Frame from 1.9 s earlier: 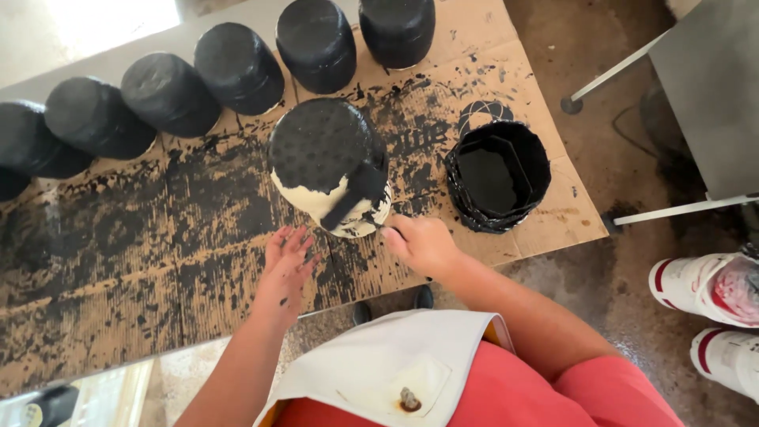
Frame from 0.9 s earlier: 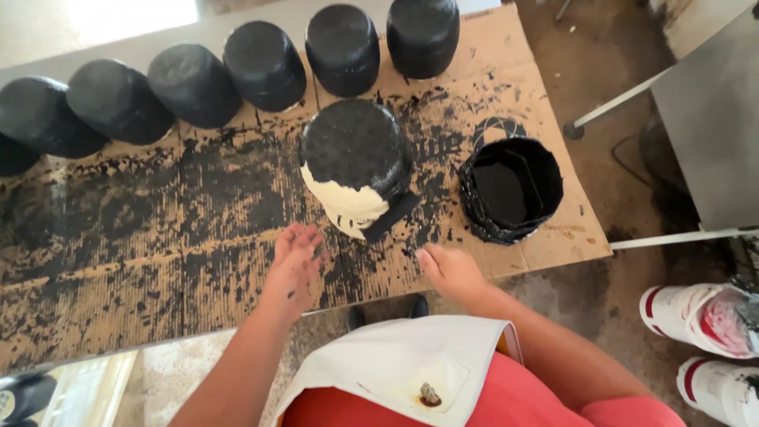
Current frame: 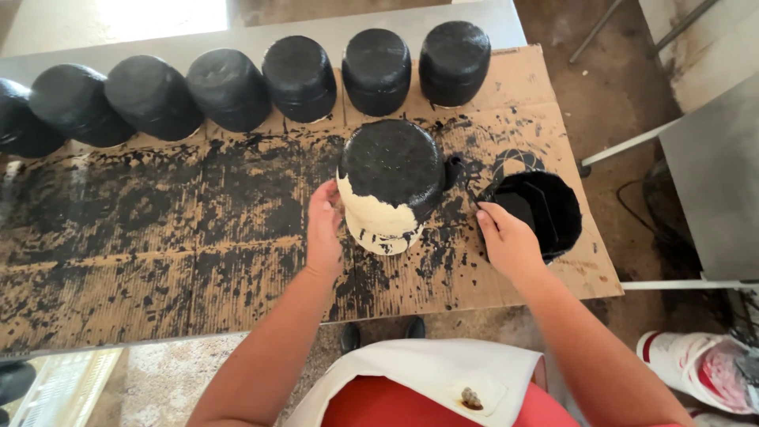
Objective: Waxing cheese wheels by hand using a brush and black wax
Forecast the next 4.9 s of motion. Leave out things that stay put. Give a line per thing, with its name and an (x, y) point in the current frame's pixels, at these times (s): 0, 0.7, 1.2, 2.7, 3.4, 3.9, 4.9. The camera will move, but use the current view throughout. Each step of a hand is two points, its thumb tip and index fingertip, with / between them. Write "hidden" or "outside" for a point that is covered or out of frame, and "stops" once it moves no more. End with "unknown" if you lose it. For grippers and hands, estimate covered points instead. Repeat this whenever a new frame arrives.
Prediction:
small black wax roller: (460, 181) (436, 150) (553, 209) (529, 223) (493, 231) (447, 216) (439, 232)
left hand: (329, 199)/(336, 181) (366, 264)/(351, 231) (336, 287)/(321, 260) (352, 302)/(339, 273) (355, 308)/(342, 278) (332, 302)/(324, 272) (300, 272)/(305, 244)
right hand: (480, 215)/(479, 206) (464, 175)/(461, 169) (587, 232)/(582, 220) (549, 244)/(541, 240) (520, 271)/(514, 264) (460, 264)/(456, 254) (438, 285)/(439, 275)

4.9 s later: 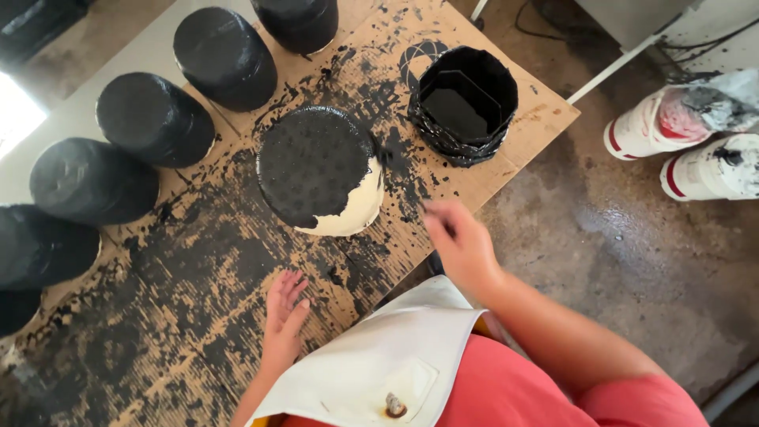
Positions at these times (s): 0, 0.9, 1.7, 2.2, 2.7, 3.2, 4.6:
small black wax roller: (397, 173) (389, 166) (396, 161) (396, 163) (393, 198) (376, 233) (398, 214)
left hand: (302, 299)/(287, 271) (287, 308)/(281, 277) (295, 315)/(273, 279) (284, 313)/(275, 282) (282, 320)/(272, 287) (283, 327)/(271, 294) (285, 344)/(263, 316)
right hand: (430, 221)/(425, 211) (412, 231)/(411, 214) (413, 209)/(412, 200) (408, 205)/(396, 215) (411, 237)/(406, 262) (397, 266)/(407, 291) (421, 259)/(423, 260)

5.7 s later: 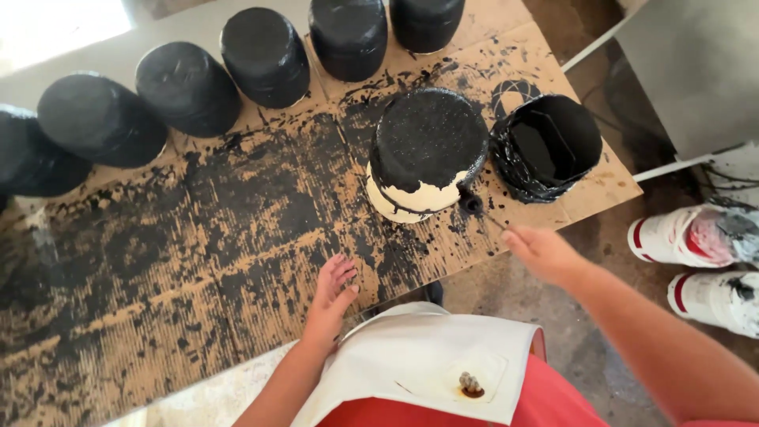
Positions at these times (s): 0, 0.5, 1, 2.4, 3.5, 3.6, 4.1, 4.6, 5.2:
small black wax roller: (477, 209) (441, 221) (471, 198) (588, 130) (554, 148) (560, 146) (587, 132) (601, 121) (473, 151)
left hand: (355, 290)/(338, 256) (399, 286)/(380, 259) (403, 305)/(375, 277) (427, 292)/(403, 269) (429, 292)/(405, 268) (428, 293)/(406, 268) (430, 293)/(407, 268) (429, 296)/(405, 273) (392, 308)/(371, 282)
right hand: (504, 241)/(510, 250) (474, 249)/(471, 247) (511, 222)/(520, 238) (634, 145)/(635, 144) (582, 156)/(591, 156) (595, 152)/(602, 152) (621, 151)/(620, 160) (630, 154)/(625, 161) (511, 171)/(500, 181)

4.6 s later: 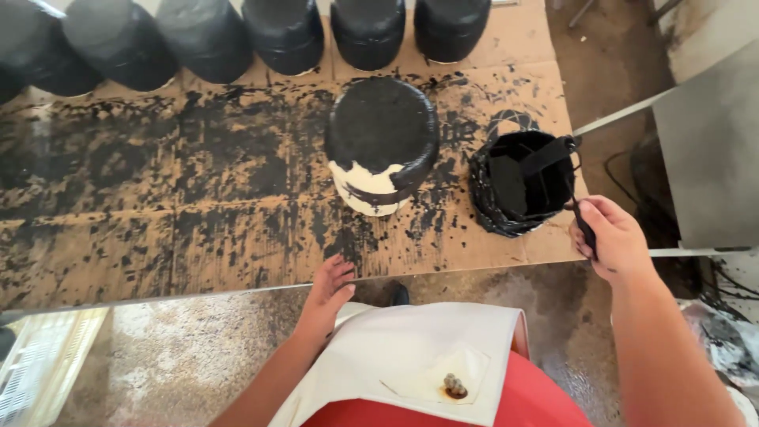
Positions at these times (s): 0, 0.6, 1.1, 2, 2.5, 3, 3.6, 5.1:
small black wax roller: (562, 164) (410, 148) (414, 150) (429, 172) (426, 182) (383, 196) (347, 189) (329, 208)
left hand: (349, 284)/(339, 257) (310, 283)/(303, 255) (302, 283)/(296, 254) (291, 288)/(283, 256) (287, 284)/(280, 253) (287, 281)/(280, 249) (286, 283)/(281, 249) (240, 278)/(245, 254)
right hand: (581, 204)/(574, 209) (438, 176)/(428, 185) (455, 156)/(449, 173) (473, 216)/(464, 211) (461, 233)/(456, 225) (420, 242)/(419, 230) (369, 235)/(371, 224) (328, 241)/(310, 265)

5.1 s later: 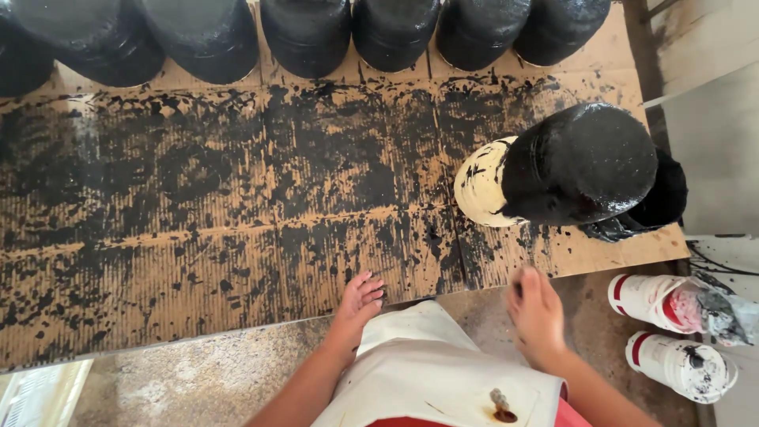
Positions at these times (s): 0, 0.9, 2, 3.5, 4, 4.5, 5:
small black wax roller: (525, 237) (503, 179) (636, 142) (654, 191) (630, 196) (612, 207) (615, 186)
left hand: (378, 303)/(371, 275) (394, 305)/(385, 274) (443, 274)/(423, 252) (510, 284)/(486, 261) (509, 290)/(485, 265) (498, 294)/(473, 270) (505, 293)/(477, 267)
right hand: (527, 272)/(512, 297) (488, 220)/(472, 230) (631, 172)/(626, 201) (633, 239)/(635, 254) (622, 238)/(602, 254) (594, 241)/(597, 270) (595, 220)/(596, 250)

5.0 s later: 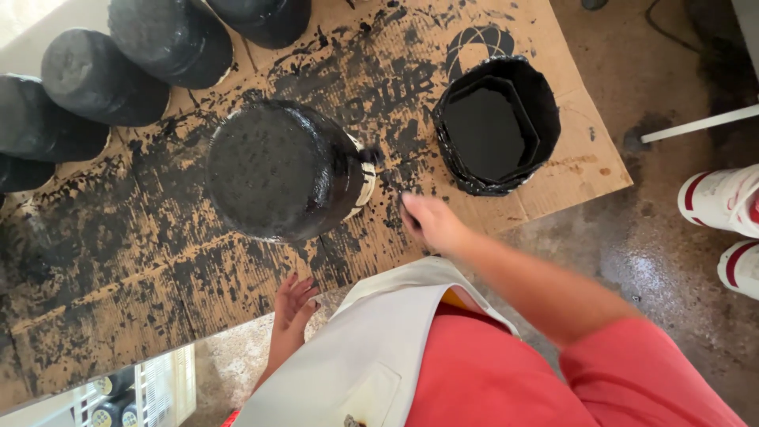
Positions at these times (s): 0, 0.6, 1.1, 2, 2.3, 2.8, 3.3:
small black wax roller: (377, 164) (302, 249) (380, 253) (496, 193) (463, 227) (463, 227) hidden
black-waxed cheese wheel on a cream base: (286, 170) (286, 170) (286, 170) (286, 170) (286, 170) (294, 168) (305, 171)
left hand: (309, 301)/(297, 274) (319, 300)/(301, 271) (322, 294)/(309, 269) (229, 235)/(269, 212) (213, 221)/(273, 201) (220, 204)/(271, 194) (215, 211)/(259, 199)
right hand: (405, 195)/(411, 231) (347, 259)/(367, 273) (435, 262)/(448, 276) (498, 227)/(510, 220) (500, 217)/(497, 208) (336, 120)/(329, 129) (372, 111)/(363, 118)

